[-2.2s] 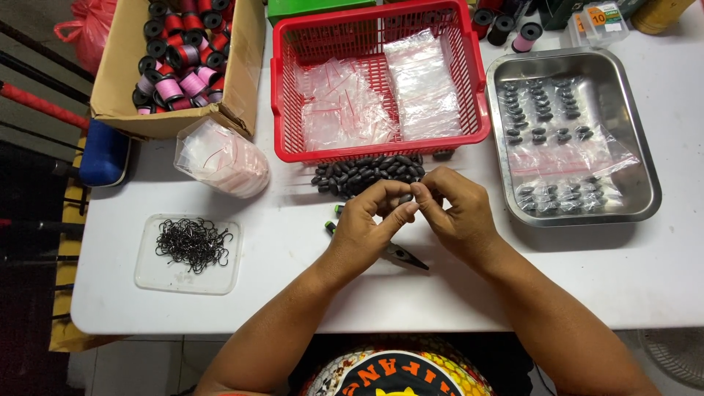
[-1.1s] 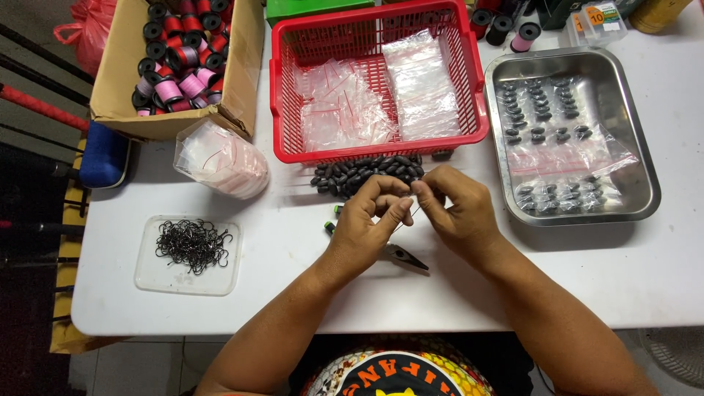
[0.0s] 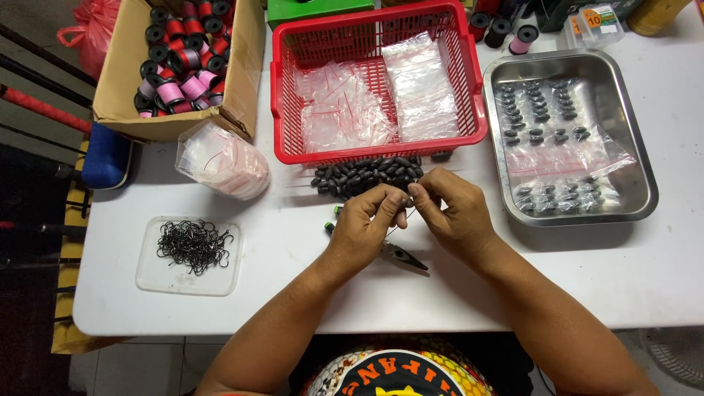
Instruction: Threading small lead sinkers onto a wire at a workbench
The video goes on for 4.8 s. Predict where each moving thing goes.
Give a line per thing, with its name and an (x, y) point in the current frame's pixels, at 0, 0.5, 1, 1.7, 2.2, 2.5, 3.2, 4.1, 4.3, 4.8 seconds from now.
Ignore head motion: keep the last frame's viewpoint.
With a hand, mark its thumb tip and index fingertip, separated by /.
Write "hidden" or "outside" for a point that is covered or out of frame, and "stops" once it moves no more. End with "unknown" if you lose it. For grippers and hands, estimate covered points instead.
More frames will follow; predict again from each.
small dark lead sinker: (408, 201) (405, 197) (406, 194) (404, 188) (396, 190) (399, 187) (393, 181) (400, 192) (401, 192) (407, 198)
thin bent metal wire: (414, 208) (416, 204) (465, 164) (471, 153) (463, 160) (442, 174) (424, 184) (421, 190) stops
left hand: (397, 190)/(410, 209) (406, 196)/(410, 202) (405, 195)/(413, 194) (403, 193)/(404, 184) (393, 191)/(400, 189) (397, 192)/(395, 184) (393, 188)/(392, 174) (407, 198)/(401, 187) (407, 199)/(401, 188) (413, 203)/(413, 188)
right hand: (412, 182)/(418, 197) (415, 180)/(419, 191) (490, 141)/(477, 161) (480, 142)/(472, 143) (479, 155)/(469, 153) (474, 170)/(466, 166) (454, 183)/(449, 177) (444, 189)/(438, 185) (444, 188)/(438, 186) (440, 179)/(436, 175)

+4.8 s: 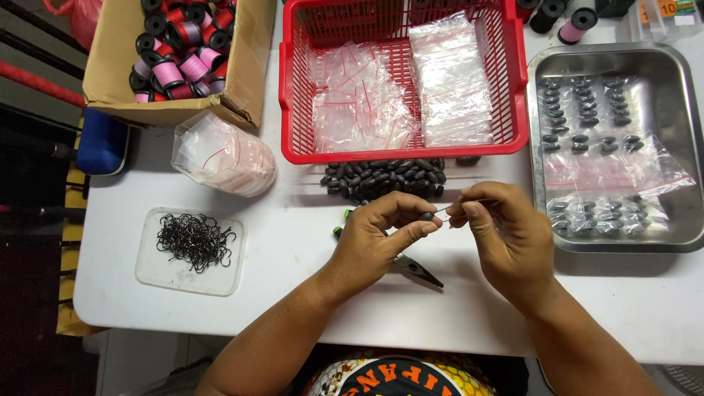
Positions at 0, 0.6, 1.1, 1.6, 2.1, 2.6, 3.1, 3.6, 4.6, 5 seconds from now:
thin bent metal wire: (447, 213) (446, 225) (447, 224) (448, 223) (448, 225) (447, 227) (436, 241) (439, 235) (444, 224) (449, 219)
left hand: (433, 224)/(434, 206) (446, 230)/(445, 218) (445, 233)/(448, 222) (441, 232)/(444, 221) (442, 232)/(446, 221) (442, 234)/(445, 221) (439, 231)/(443, 218) (436, 230)/(434, 214) (438, 224)/(439, 216) (432, 217)/(441, 217)
right hand: (468, 201)/(463, 195) (463, 199)/(460, 207) (446, 207)/(438, 219) (471, 190)/(459, 206) (444, 206)/(437, 219) (457, 196)/(449, 214) (440, 204)/(435, 221) (444, 201)/(441, 220) (462, 194)/(453, 215) (469, 193)/(458, 212)

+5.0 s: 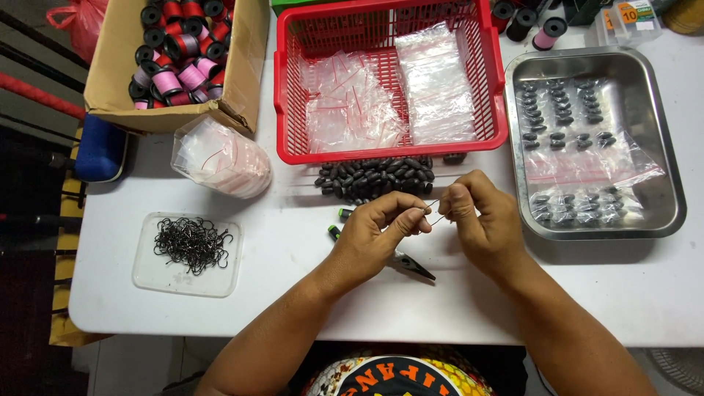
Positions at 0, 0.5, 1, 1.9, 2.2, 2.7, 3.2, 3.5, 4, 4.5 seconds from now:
thin bent metal wire: (438, 211) hidden hidden (437, 214) (418, 234) (417, 235) (417, 235) (416, 235) (418, 234) hidden
right hand: (456, 185)/(446, 205) (426, 199)/(427, 214) (430, 200)/(426, 217) (449, 185)/(445, 206) (427, 198)/(425, 217) stops

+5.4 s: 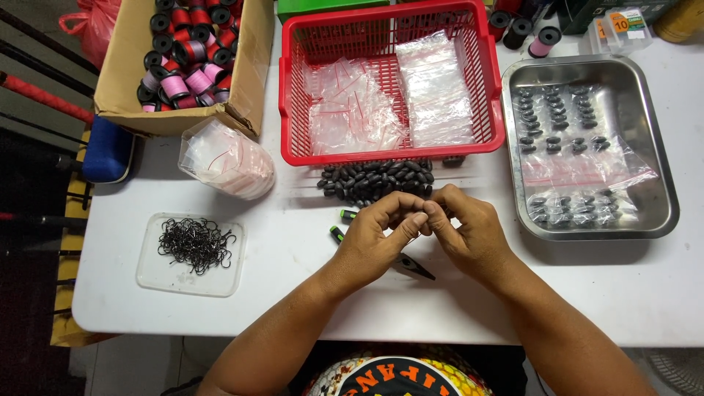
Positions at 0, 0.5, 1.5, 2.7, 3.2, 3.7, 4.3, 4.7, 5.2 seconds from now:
left hand: (428, 215)/(434, 209) (429, 214)/(434, 209) (425, 215)/(428, 206) (423, 213)/(430, 218) (413, 203)/(430, 229) (428, 219)/(427, 212) (426, 211)/(430, 214) (417, 204)/(431, 229) (427, 217)/(422, 202)
right hand: (425, 200)/(427, 216) (424, 202)/(425, 215) (444, 189)/(440, 209) (446, 190)/(445, 206) (445, 191)/(443, 208) (432, 199)/(435, 211) (439, 196)/(442, 209) (433, 200)/(439, 212) (440, 191)/(445, 206)

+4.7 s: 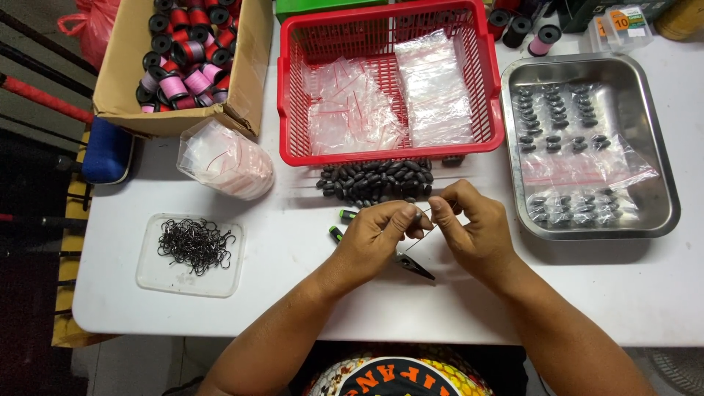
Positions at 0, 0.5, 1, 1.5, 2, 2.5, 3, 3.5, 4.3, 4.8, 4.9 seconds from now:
thin bent metal wire: (428, 224) (433, 213) (427, 226) (432, 218) (433, 219) (429, 224) (432, 220) (453, 192) (444, 193) (438, 199) (438, 200)
left hand: (415, 204)/(430, 228) (425, 217)/(421, 202) (425, 212)/(426, 210) (416, 206)/(431, 219) (420, 208)/(430, 208) (421, 211)/(433, 209) (418, 208)/(432, 217) (417, 210)/(431, 215) (415, 205)/(421, 198) (418, 210)/(423, 197) (420, 211)/(423, 200)
right hand: (432, 200)/(437, 211) (438, 191)/(444, 205) (426, 198)/(433, 210) (435, 197)/(442, 207) (437, 192)/(444, 206) (428, 197)/(435, 207) (430, 197)/(439, 209) (480, 177)/(473, 189) (460, 183)/(454, 185) stops

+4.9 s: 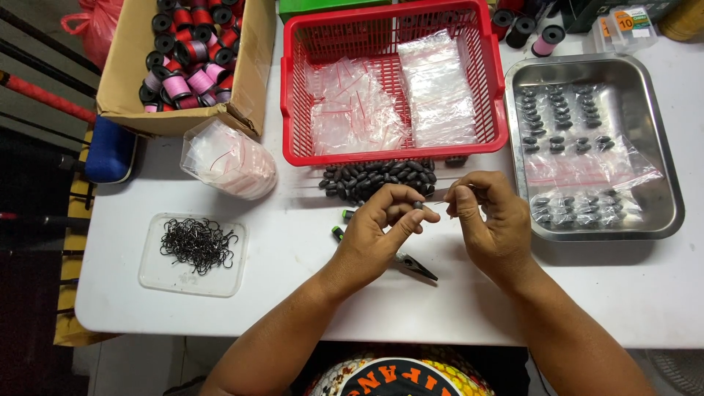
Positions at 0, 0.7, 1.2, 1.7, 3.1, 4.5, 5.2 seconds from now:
thin bent metal wire: (442, 200) (442, 204) (440, 206) (442, 207) (436, 218) stops
right hand: (463, 185)/(459, 187) (469, 188)/(458, 194) (469, 196)/(458, 199) (471, 198)/(458, 199) (446, 197)/(439, 203) (436, 200)/(429, 203) (443, 194)/(438, 202)

